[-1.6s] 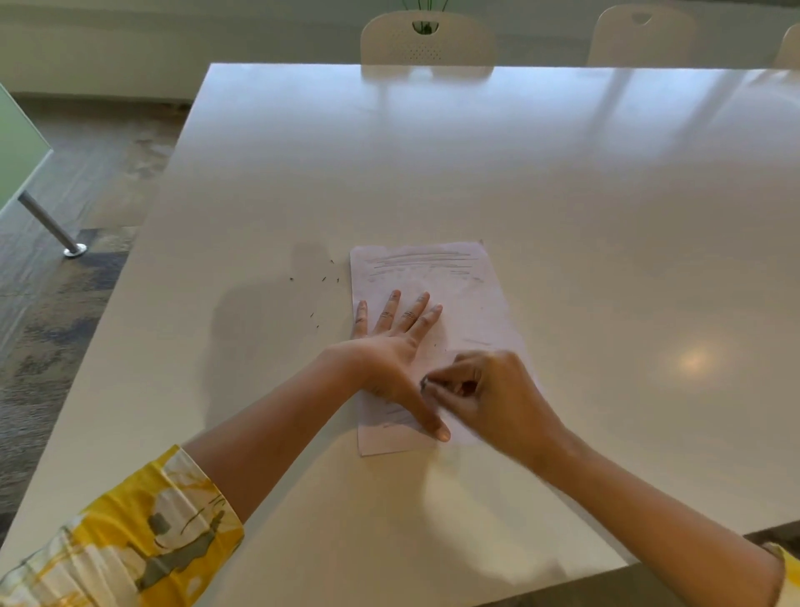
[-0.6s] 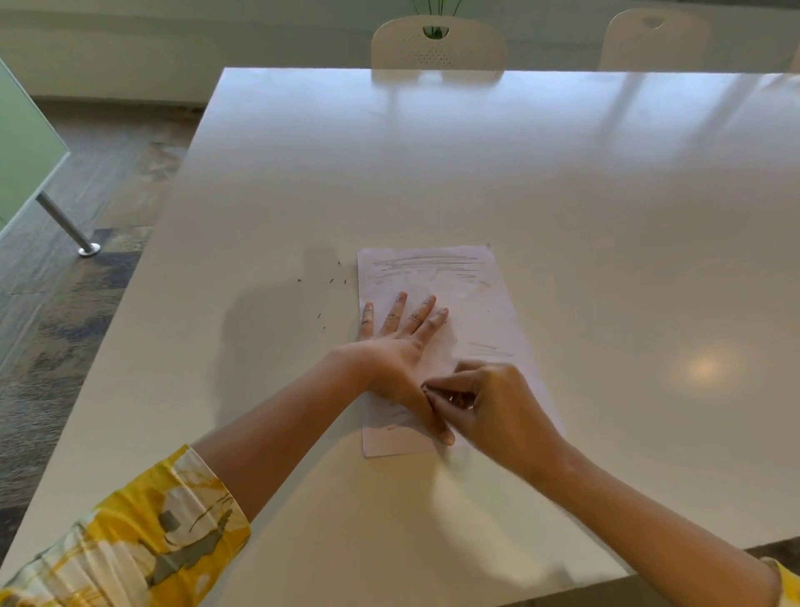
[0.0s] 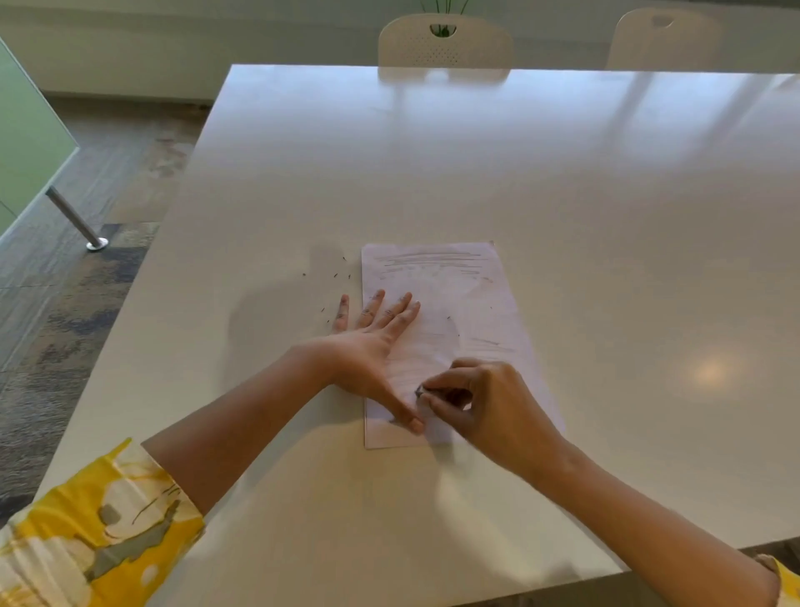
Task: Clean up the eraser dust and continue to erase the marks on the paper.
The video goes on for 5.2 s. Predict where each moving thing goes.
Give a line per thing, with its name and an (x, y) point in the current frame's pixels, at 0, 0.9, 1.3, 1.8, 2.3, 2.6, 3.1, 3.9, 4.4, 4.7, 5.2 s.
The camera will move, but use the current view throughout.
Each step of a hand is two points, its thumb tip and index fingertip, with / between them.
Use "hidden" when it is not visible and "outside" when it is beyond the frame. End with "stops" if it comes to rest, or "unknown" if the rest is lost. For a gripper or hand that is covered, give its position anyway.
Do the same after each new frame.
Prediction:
small eraser in a printed sleeve: (422, 392) (426, 348) (427, 321) (430, 313) (420, 321) (400, 385) (422, 331) (406, 345) (401, 333) (394, 343) (386, 340)
left hand: (419, 428)/(417, 301) (419, 432)/(415, 300) (417, 433)/(415, 299) (418, 436)/(415, 300) (415, 434)/(414, 300) (415, 434)/(413, 299) (401, 407)/(394, 301) (399, 432)/(388, 298) stops
right hand: (423, 400)/(418, 393) (429, 349)/(424, 346) (430, 320)/(427, 314) (431, 316)/(429, 309) (423, 318)/(422, 310) (409, 371)/(406, 368) (425, 332)/(422, 325) (409, 346)/(406, 340) (402, 346)/(399, 337) (396, 346)/(393, 339) (388, 338)/(385, 329)

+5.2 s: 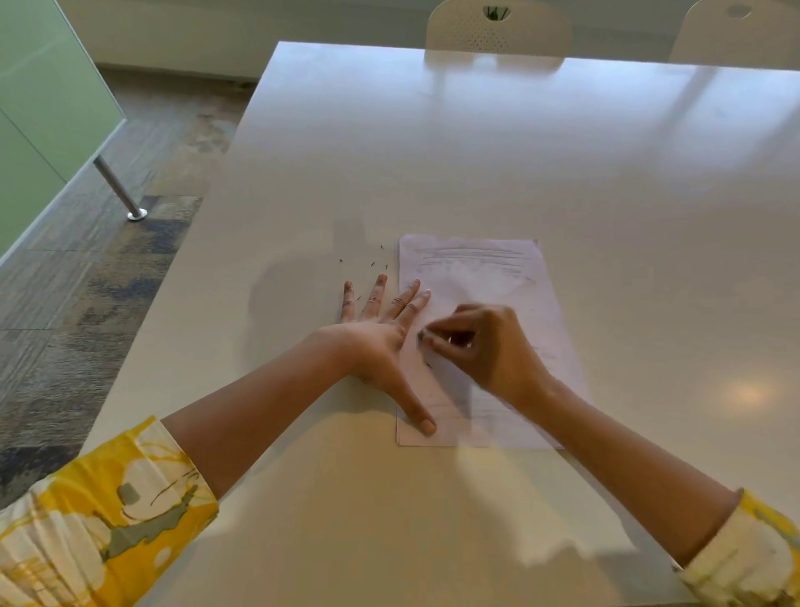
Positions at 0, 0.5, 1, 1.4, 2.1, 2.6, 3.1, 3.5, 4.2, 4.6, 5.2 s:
small eraser in a printed sleeve: (424, 335) (428, 322) (432, 334) (421, 344) (415, 301) (418, 299) (457, 328) (486, 384) (491, 405) (504, 394) (515, 364)
left hand: (429, 429)/(425, 289) (426, 430)/(424, 290) (426, 392)/(425, 285) (425, 392)/(416, 274) (423, 393)/(413, 273) (425, 393)/(414, 274) (427, 394)/(416, 273) (428, 392)/(417, 269) (501, 456)/(503, 314) stops
right hand: (426, 333)/(423, 324) (429, 323)/(429, 311) (434, 334)/(431, 323) (424, 341)/(422, 327) (419, 301)/(413, 294) (422, 301)/(419, 293) (459, 329)/(458, 319) (488, 387)/(489, 378) (498, 405)/(494, 393) (511, 402)/(505, 394) (522, 359)/(519, 353)

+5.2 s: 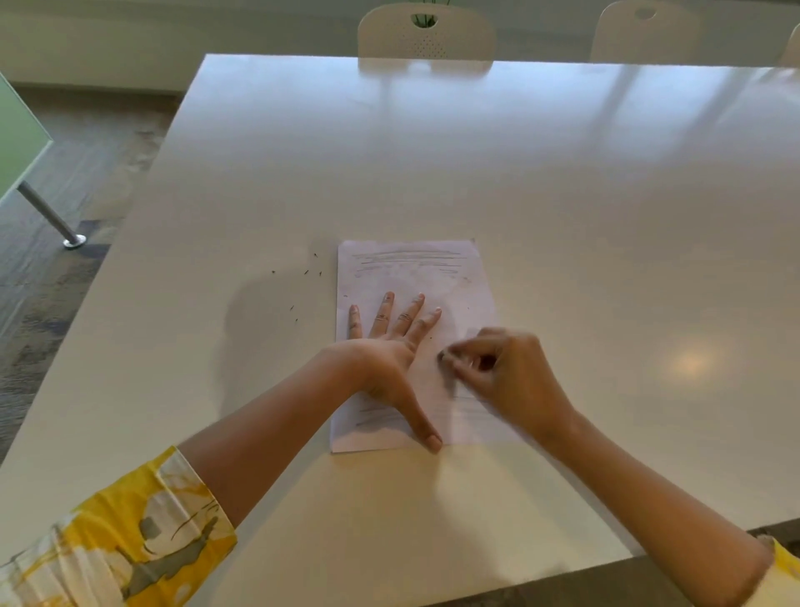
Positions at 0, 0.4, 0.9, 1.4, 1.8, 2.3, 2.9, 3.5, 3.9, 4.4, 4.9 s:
small eraser in a printed sleeve: (445, 357) (424, 388) (417, 379) (415, 374) (444, 367) (450, 399) (456, 397) (455, 371) (464, 396) (472, 391) (464, 385)
left hand: (435, 445)/(433, 306) (435, 447)/(432, 306) (435, 447)/(433, 307) (433, 447)/(432, 308) (436, 447)/(433, 306) (466, 439)/(464, 315) stops
right hand: (451, 351)/(448, 346) (433, 383)/(427, 374) (421, 389)/(413, 378) (424, 370)/(417, 360) (448, 377)/(440, 368) (454, 405)/(447, 395) (459, 402)/(453, 400) (458, 376)/(452, 367) (466, 403)/(459, 392) (477, 404)/(470, 389) (467, 393)/(460, 382)

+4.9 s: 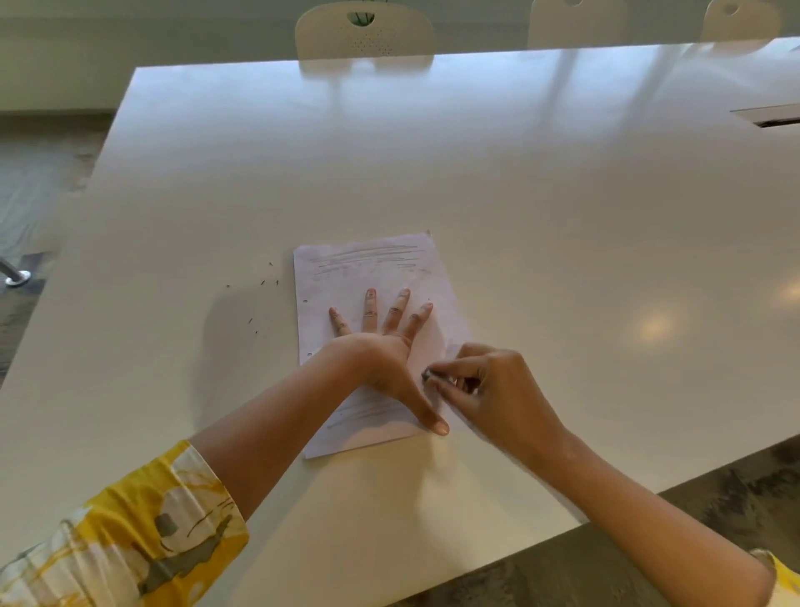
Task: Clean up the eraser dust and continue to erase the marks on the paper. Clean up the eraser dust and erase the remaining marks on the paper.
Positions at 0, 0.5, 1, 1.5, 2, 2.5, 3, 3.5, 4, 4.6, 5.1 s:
small eraser in a printed sleeve: (430, 375) (434, 387) (450, 381) (452, 379) (465, 370) (471, 356) (459, 341) (458, 328) (453, 316) (454, 321) (451, 325)
left hand: (441, 432)/(422, 301) (443, 430)/(425, 299) (445, 431)/(429, 299) (447, 433)/(428, 299) (447, 432)/(428, 298) (483, 403)/(453, 307) (448, 324)/(454, 329) (445, 321)/(434, 317) (417, 325)/(415, 321) (497, 423)/(490, 366) (409, 386)/(363, 326)
right hand: (434, 382)/(426, 373) (437, 395)/(430, 383) (456, 389)/(447, 376) (456, 386)/(445, 374) (466, 374)/(461, 368) (482, 347)/(471, 361) (470, 344)/(440, 348) (473, 330)/(440, 329) (464, 318)/(448, 322) (457, 319)/(451, 328) (454, 324)/(453, 336)

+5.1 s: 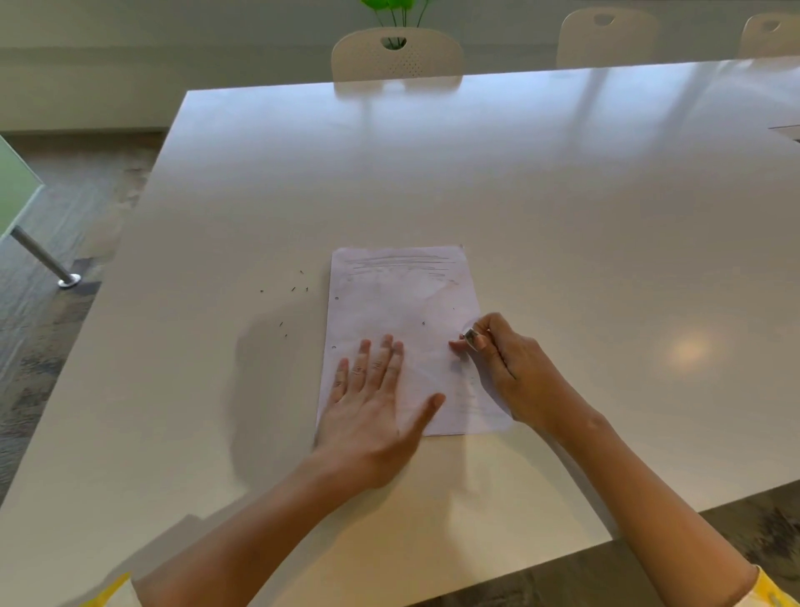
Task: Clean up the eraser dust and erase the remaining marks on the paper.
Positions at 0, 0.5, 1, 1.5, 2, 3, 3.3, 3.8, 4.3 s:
small eraser in a printed sleeve: (472, 335) (471, 339) (470, 340) (473, 343) (469, 341) (470, 343) (468, 342) (465, 341) (449, 333)
left hand: (430, 392)/(387, 333) (446, 394)/(418, 336) (430, 380)/(400, 319) (360, 347)/(315, 303) (438, 348)/(431, 301) (358, 300)/(316, 263) (430, 351)/(422, 294) (377, 363)/(399, 309) (344, 419)/(435, 367)
right hand: (476, 334)/(474, 346) (476, 336)/(477, 348) (476, 337)/(474, 352) (478, 339)/(474, 353) (471, 334)/(477, 353) (475, 337)/(475, 354) (474, 335)/(477, 352) (469, 334)/(475, 350) (453, 330)/(457, 336)

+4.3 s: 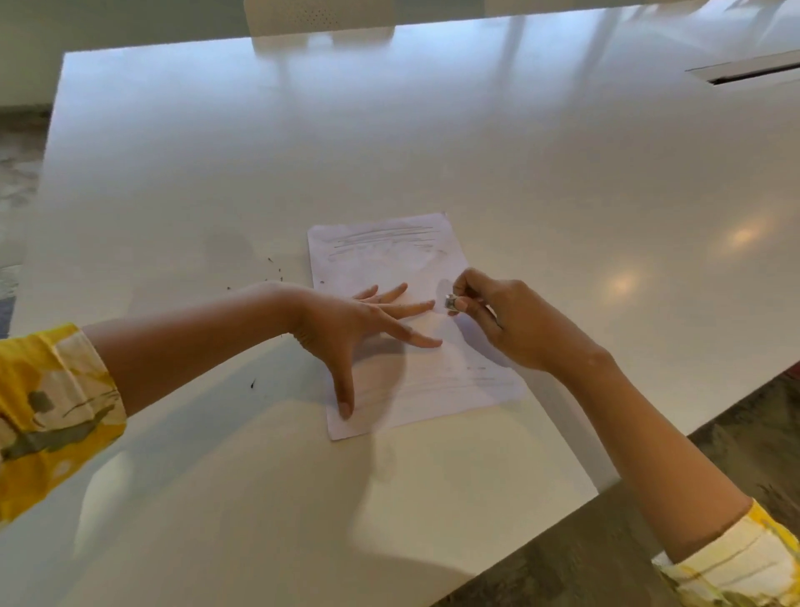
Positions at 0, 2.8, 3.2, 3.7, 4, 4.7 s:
small eraser in a printed sleeve: (452, 304) (359, 397) (357, 411) (360, 420) (392, 385) (417, 378)
left hand: (357, 412)/(440, 341) (363, 406)/(441, 316) (345, 425)/(441, 318) (344, 423)/(439, 319) (360, 421)/(444, 320) (363, 421)/(452, 304)
right hand: (456, 300)/(461, 306) (361, 408)/(354, 399) (356, 417)/(354, 412) (361, 424)/(359, 417) (391, 384)/(398, 377) (419, 386)/(418, 390)

